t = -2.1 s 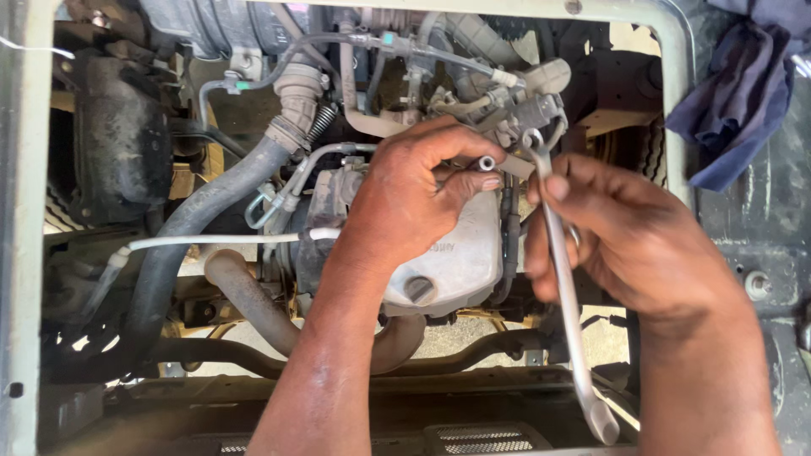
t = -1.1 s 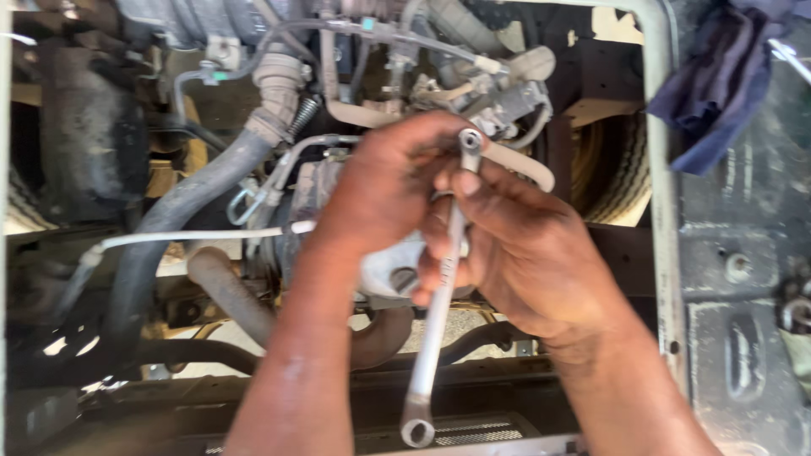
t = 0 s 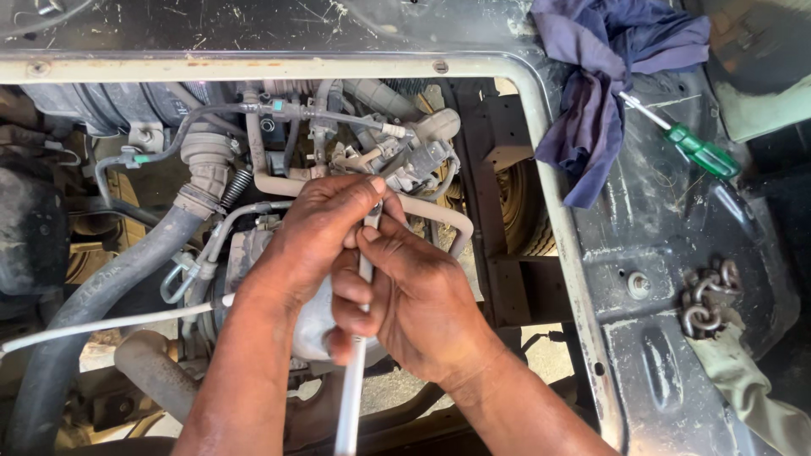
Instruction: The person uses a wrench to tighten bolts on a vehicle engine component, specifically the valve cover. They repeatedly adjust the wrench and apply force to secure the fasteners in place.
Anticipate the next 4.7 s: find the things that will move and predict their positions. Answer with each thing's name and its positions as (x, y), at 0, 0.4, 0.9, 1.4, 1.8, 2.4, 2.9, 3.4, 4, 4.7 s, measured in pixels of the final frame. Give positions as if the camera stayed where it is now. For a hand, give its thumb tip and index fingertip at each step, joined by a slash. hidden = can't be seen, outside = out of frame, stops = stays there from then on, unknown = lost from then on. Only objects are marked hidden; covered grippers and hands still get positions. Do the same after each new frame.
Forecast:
silver double-ended ring wrench: (357, 342) (370, 353) (462, 285) (404, 209) (406, 219) (414, 208) (420, 199) (416, 205) (433, 204) (441, 188)
small steel socket: (363, 197) (360, 192) (355, 187) (356, 210) (358, 213) (357, 223) (356, 219) (356, 215) (351, 208) (369, 203)
left hand: (380, 184)/(392, 218) (379, 193)/(388, 222) (346, 190)/(375, 206) (349, 222)/(355, 208) (352, 222)/(351, 210) (359, 225)/(361, 205) (363, 214)/(364, 197) (375, 212)/(367, 207) (368, 213)/(362, 205) (372, 206)/(377, 195)
right hand: (368, 228)/(346, 210) (359, 239)/(355, 263) (407, 198)/(371, 218) (346, 223)/(360, 206) (347, 225)/(358, 197) (355, 216)/(363, 192) (356, 217)/(371, 204) (359, 214)/(359, 198) (358, 216)/(368, 189) (369, 206)/(372, 190)

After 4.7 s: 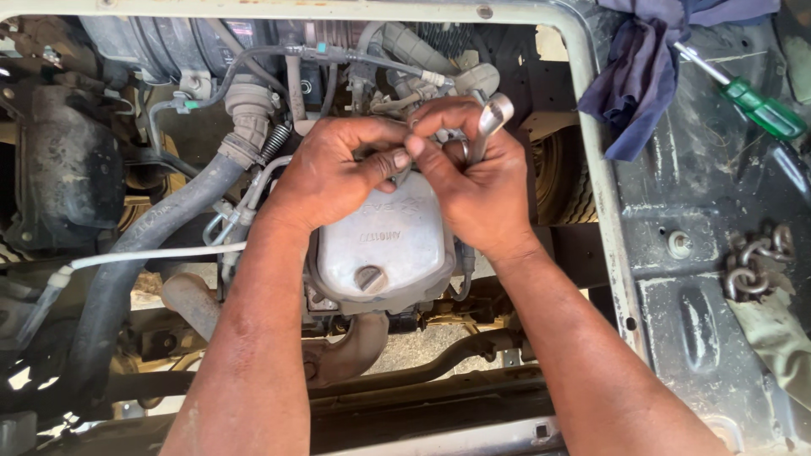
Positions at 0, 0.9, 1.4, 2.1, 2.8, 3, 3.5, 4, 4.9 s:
silver double-ended ring wrench: (480, 139) (479, 149) (470, 147) (469, 124) (461, 205) (459, 207) (482, 203) (515, 226) (503, 236)
grey plastic engine shroud frame: (390, 300) (390, 300) (390, 300) (390, 300) (389, 300) (386, 303) (375, 310) (377, 265) (179, 220)
left hand: (407, 160)/(413, 149) (411, 177)/(409, 154) (399, 181)/(399, 149) (777, 174)/(800, 123) (304, 160)/(281, 171) (300, 160)/(281, 161) (300, 147)/(295, 151) (327, 166)/(328, 176) outside
right hand: (405, 155)/(410, 138) (423, 146)/(407, 122) (412, 146)/(406, 123) (452, 120)/(450, 107) (433, 192)/(434, 213) (435, 198)/(440, 212) (450, 214)/(459, 221) (469, 245)/(455, 229) (442, 257)/(476, 266)

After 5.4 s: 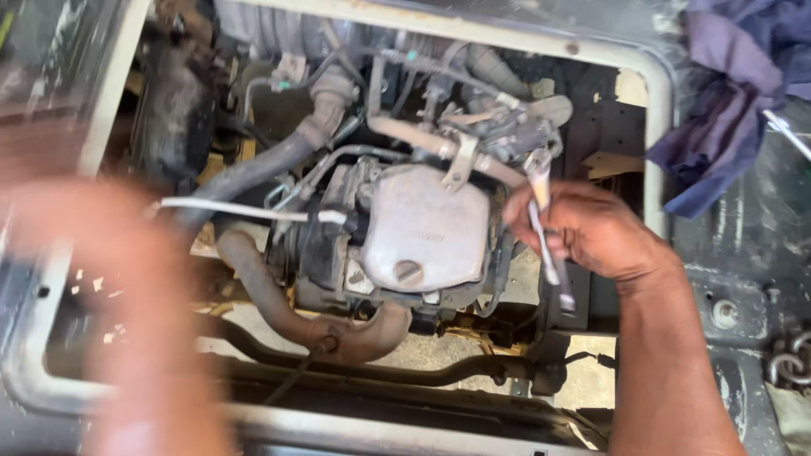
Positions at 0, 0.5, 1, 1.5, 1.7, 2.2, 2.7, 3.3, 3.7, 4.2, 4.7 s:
silver double-ended ring wrench: (545, 247) (531, 204) (561, 219) (552, 229) (524, 240) (454, 184) (474, 178) (476, 165) (477, 151) (495, 138) (488, 173)
small steel socket: hidden (485, 182) (381, 155) (390, 167) (394, 167) (411, 164) (403, 166) hidden hidden hidden hidden
left hand: (301, 126)/(287, 118) (494, 197)/(498, 152) (387, 172)/(389, 159) (389, 183)/(402, 171) (401, 180)/(406, 164) (406, 185)/(403, 167) (406, 185)/(405, 168) (416, 156)/(422, 163) (415, 153)/(419, 169) (412, 154)/(421, 163) (423, 173)/(423, 162)
right hand: (532, 220)/(513, 221) (476, 202)/(475, 160) (557, 211)/(536, 184) (537, 170)/(520, 179) (485, 215)/(474, 201) (422, 183)/(422, 167) (450, 180)/(489, 180) (479, 125)/(504, 141) (493, 125)/(506, 130) (518, 91)/(533, 92) (479, 177)/(525, 171)

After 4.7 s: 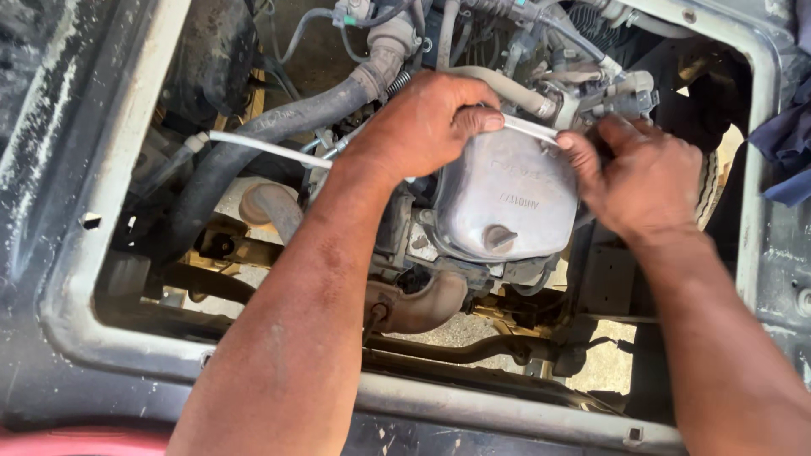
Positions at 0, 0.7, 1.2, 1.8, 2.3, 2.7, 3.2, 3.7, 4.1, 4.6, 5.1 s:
silver double-ended ring wrench: (558, 137) (526, 194) (521, 197) (519, 197) (547, 177) (555, 166) (560, 135) (550, 173) (480, 209) (521, 197) (579, 83)
left hand: (501, 121)/(497, 111) (495, 113)/(494, 106) (493, 117)/(495, 112) (494, 116)/(494, 113) (492, 120)/(494, 113) (495, 128)/(494, 115) (494, 126)/(494, 113) (478, 128)/(495, 109) (457, 129)/(498, 114) (477, 137)/(495, 119) (483, 123)/(491, 93)
right hand: (552, 137)/(595, 141) (539, 208)/(535, 236) (543, 214)/(541, 250) (537, 222)/(546, 246) (577, 170)/(583, 204) (595, 153)/(600, 161) (614, 109)/(610, 119) (586, 196)/(579, 230) (490, 255)/(461, 262) (552, 232)/(535, 265) (616, 86)/(656, 91)

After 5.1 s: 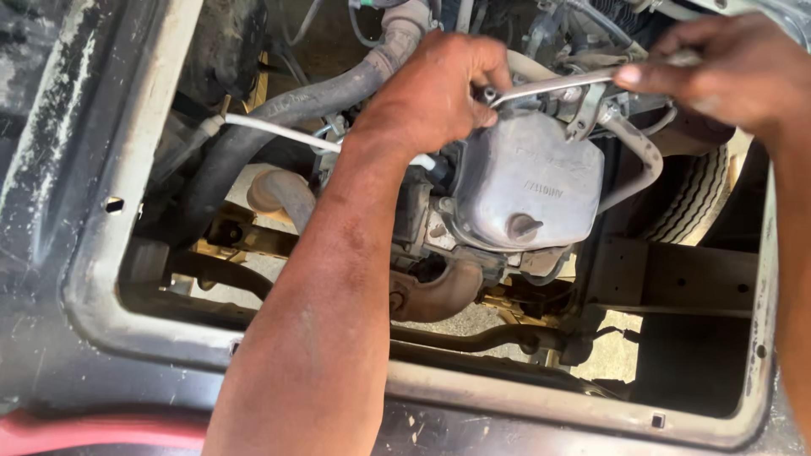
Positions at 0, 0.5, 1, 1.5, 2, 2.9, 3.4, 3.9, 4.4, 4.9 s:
silver double-ended ring wrench: (585, 79) (567, 174) (528, 227) (532, 249) (560, 195) (547, 139) (554, 130) (498, 99) (540, 98) (557, 226)
small steel socket: (488, 96) (473, 124) (447, 168) (451, 187) hidden hidden hidden hidden hidden hidden
left hand: (494, 116)/(502, 86) (477, 144)/(489, 116) (451, 181)/(461, 161) (456, 205)/(460, 183) (491, 197)/(470, 183) (506, 189)/(471, 185) (495, 200)/(462, 191) (513, 187)/(470, 187) (497, 172)/(486, 164) (499, 168)/(499, 156)
right hand: (623, 81)/(661, 86) (614, 190)/(601, 210) (571, 260)/(554, 264) (566, 290)/(564, 304) (587, 180)/(587, 209) (590, 91)/(607, 66) (607, 73)/(617, 72) (572, 40)/(584, 26) (611, 30)/(608, 22) (617, 260)/(597, 265)

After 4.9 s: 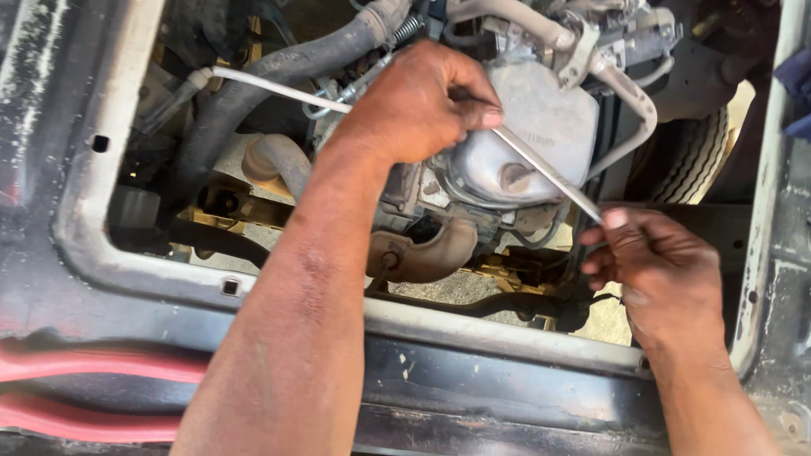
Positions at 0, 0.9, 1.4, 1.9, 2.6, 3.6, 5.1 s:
silver double-ended ring wrench: (558, 180) (569, 167) hidden hidden (554, 191) (589, 82) (535, 73)
small steel socket: hidden hidden (454, 126) (465, 89) hidden hidden hidden
left hand: (499, 118)/(499, 108) (489, 131)/(478, 125) (476, 172)/(460, 123) (479, 104)/(474, 106) (540, 74)/outside (524, 75)/(522, 100) (483, 23)/(455, 28)
right hand: (617, 208)/(598, 216) (625, 185)/(622, 195) unknown

